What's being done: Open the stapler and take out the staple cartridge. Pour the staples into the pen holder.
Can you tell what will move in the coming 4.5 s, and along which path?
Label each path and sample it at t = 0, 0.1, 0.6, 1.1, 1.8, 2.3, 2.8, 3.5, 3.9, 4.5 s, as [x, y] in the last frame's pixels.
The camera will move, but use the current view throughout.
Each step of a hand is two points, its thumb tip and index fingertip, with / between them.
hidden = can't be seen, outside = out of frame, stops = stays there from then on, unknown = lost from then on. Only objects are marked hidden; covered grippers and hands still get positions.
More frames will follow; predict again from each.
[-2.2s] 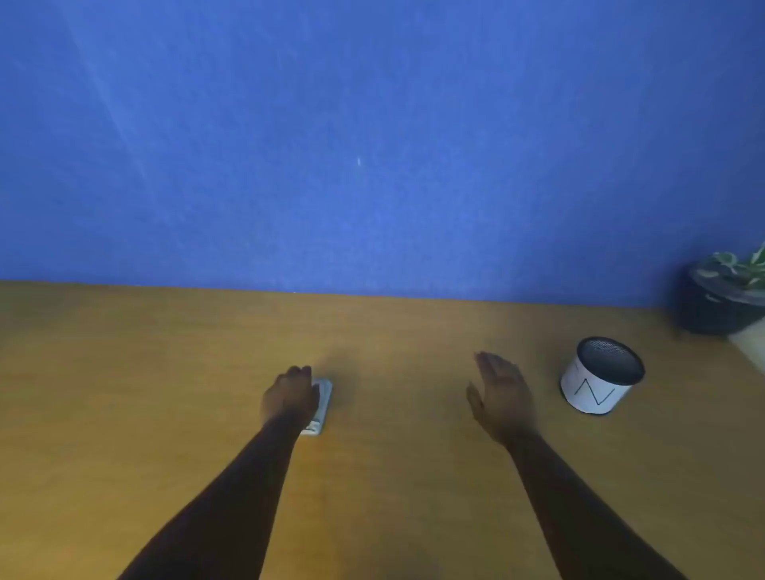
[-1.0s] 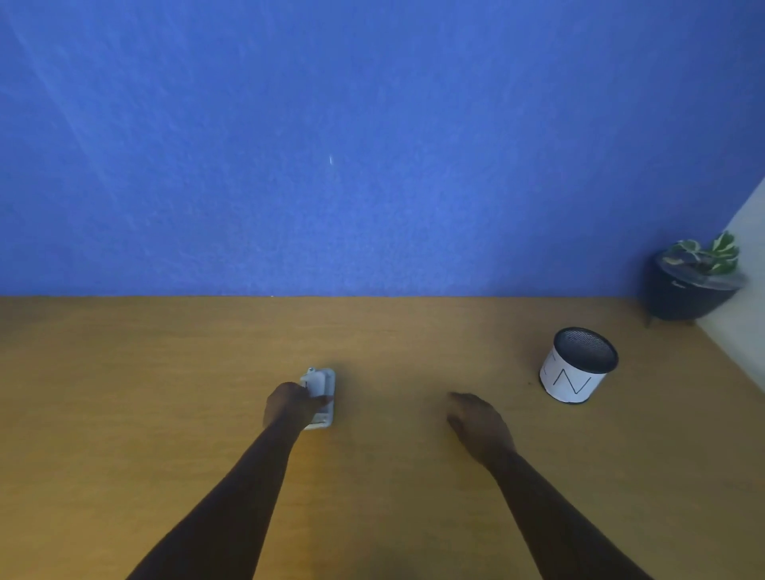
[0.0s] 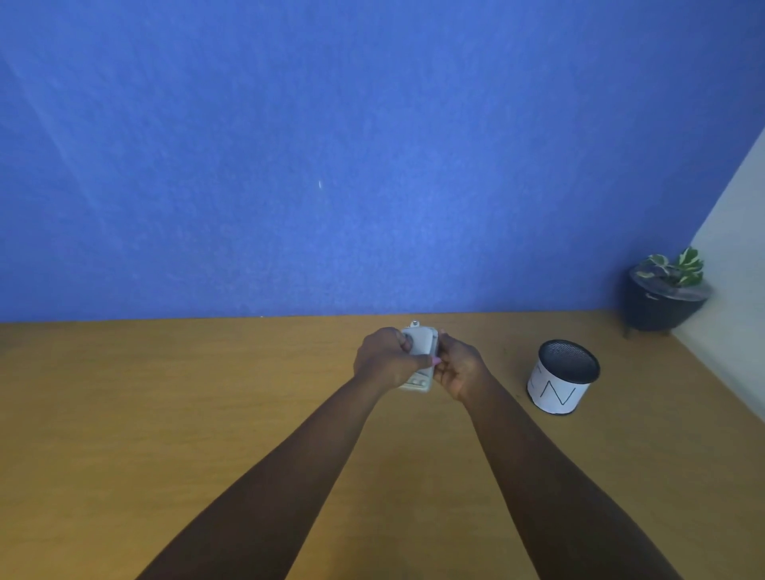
grey stapler (hole-punch style body): [420, 358] [421, 358] [396, 331] [401, 332] [400, 333] [373, 328] [305, 394] [297, 420] stops
left hand: [441, 358]/[408, 355] [441, 358]/[410, 356] [417, 322]/[387, 338] [421, 320]/[393, 337] [416, 322]/[386, 339] [387, 314]/[371, 328] [323, 387]/[300, 402] [315, 420]/[291, 426] [323, 381]/[284, 379] [396, 356]/[397, 359]
right hand: [437, 331]/[424, 339] [438, 333]/[425, 340] [412, 337]/[400, 346] [415, 345]/[401, 348] [401, 362]/[402, 364] [416, 367]/[410, 372] [411, 379]/[409, 383] [415, 379]/[411, 383] [414, 375]/[410, 380] [433, 389]/[428, 388]

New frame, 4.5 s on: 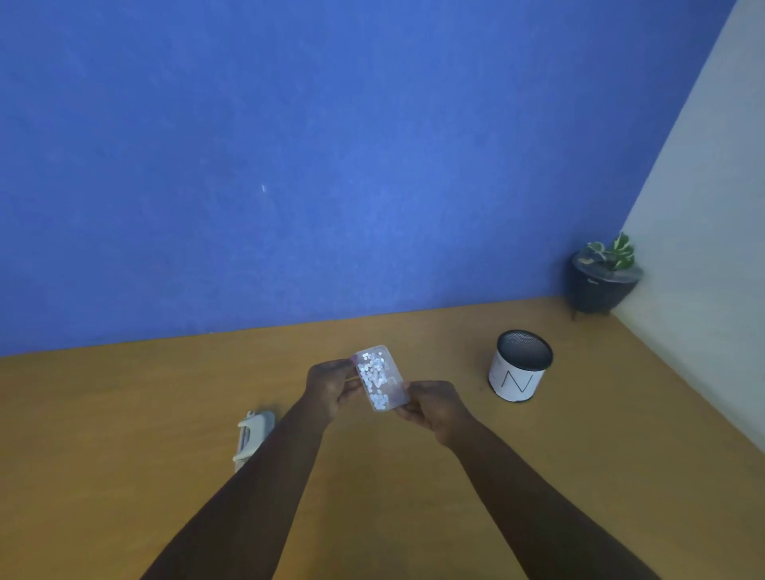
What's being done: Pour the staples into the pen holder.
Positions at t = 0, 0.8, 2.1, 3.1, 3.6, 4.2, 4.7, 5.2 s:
clear plastic cartridge tray: [380, 377] [478, 342] [535, 350] [522, 348] [526, 351] [530, 349] [540, 345] [537, 346]
left hand: [358, 363]/[359, 366] [446, 332]/[453, 338] [490, 391]/[508, 347] [482, 387]/[508, 345] stops
right hand: [398, 393]/[393, 392] [472, 364]/[493, 344] [547, 363]/[551, 327] [530, 353]/[511, 332] [544, 347]/[516, 327] [552, 349]/[525, 322] [566, 359]/[548, 325] [568, 362]/[546, 327]

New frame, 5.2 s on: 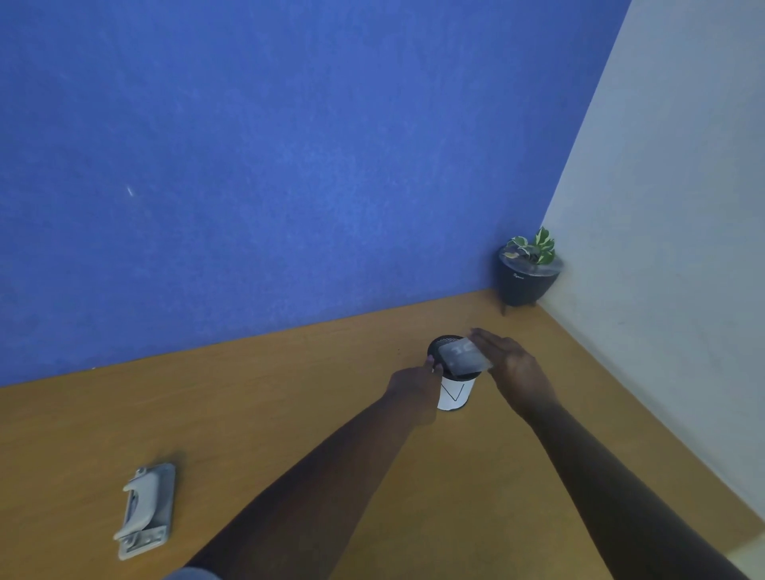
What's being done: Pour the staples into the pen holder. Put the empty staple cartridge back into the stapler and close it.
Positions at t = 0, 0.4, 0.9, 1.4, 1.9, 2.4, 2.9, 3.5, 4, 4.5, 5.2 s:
grey stapler (hole-punch style body): [146, 511] [146, 511] [146, 511] [146, 511] [146, 511] [146, 511] [150, 509] [152, 505] [154, 504] [239, 431] [272, 427]
clear plastic cartridge tray: [465, 355] [479, 345] [461, 350] [466, 340] [393, 358] [338, 395] [289, 421] [283, 427] [286, 427] [284, 432] hidden
left hand: [416, 402]/[439, 355] [416, 402]/[439, 356] [419, 401]/[439, 356] [422, 396]/[438, 352] [379, 359]/[381, 362] [323, 388]/[324, 394] [152, 480]/[142, 486] [169, 490]/[128, 515] [175, 486]/[144, 510] [252, 406]/[242, 432] [283, 400]/[263, 432]
right hand: [497, 369]/[473, 334] [492, 372]/[508, 333] [506, 385]/[479, 345] [474, 371]/[497, 336] [398, 396]/[416, 354] [354, 393]/[350, 392] [304, 431]/[304, 426] [292, 437]/[297, 430] [295, 437]/[300, 430] [293, 444]/[296, 439] [289, 429]/[285, 427]

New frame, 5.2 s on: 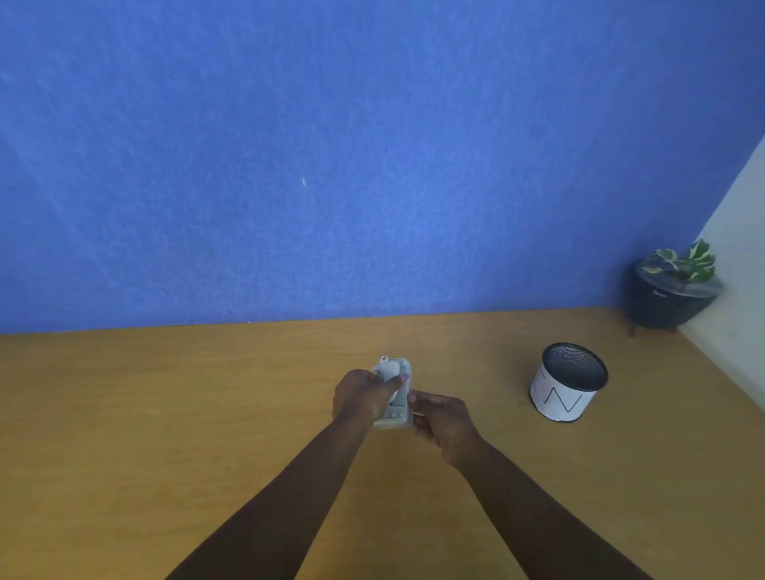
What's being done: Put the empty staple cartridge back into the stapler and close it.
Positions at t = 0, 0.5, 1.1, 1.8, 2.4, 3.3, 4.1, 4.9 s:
grey stapler (hole-punch style body): [392, 391] [396, 390] [397, 390] [401, 387] [409, 397] [417, 408] [391, 381] [398, 370]
left hand: [404, 370]/[386, 393] [413, 374]/[390, 388] [384, 386]/[393, 385] [387, 383]/[392, 381] [399, 392]/[403, 388] [408, 393]/[408, 388] [377, 379]/[379, 378] [388, 395]/[388, 381]
right hand: [405, 397]/[400, 396] [404, 393]/[400, 395] [408, 398]/[402, 396] [408, 399]/[403, 395] [423, 368]/[423, 370] [414, 364]/[417, 368] [408, 407]/[402, 400] [412, 401]/[405, 393]

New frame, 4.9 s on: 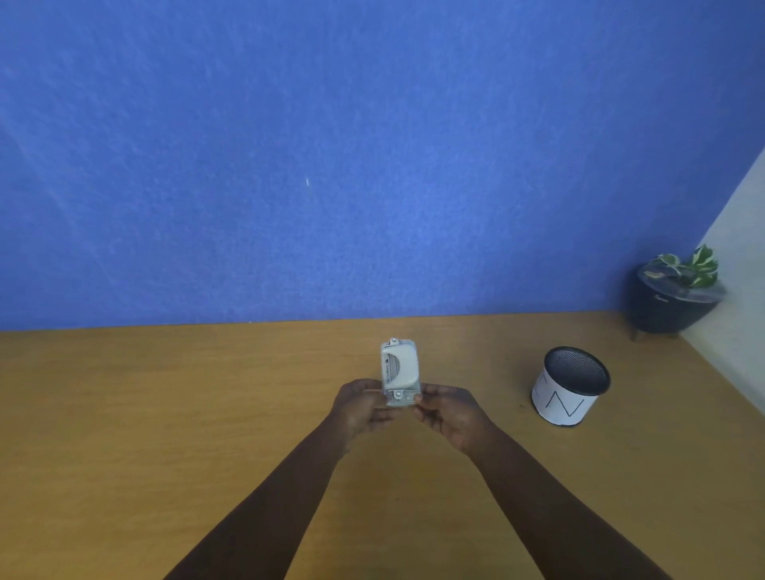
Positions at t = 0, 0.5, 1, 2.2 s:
grey stapler (hole-punch style body): [400, 372] [381, 388] [333, 410] [296, 424]
left hand: [389, 397]/[390, 383] [405, 381]/[371, 385] [352, 408]/[323, 409] [313, 426]/[282, 427]
right hand: [414, 403]/[407, 395] [397, 416]/[391, 410] [443, 410]/[435, 394] [453, 425]/[444, 403]

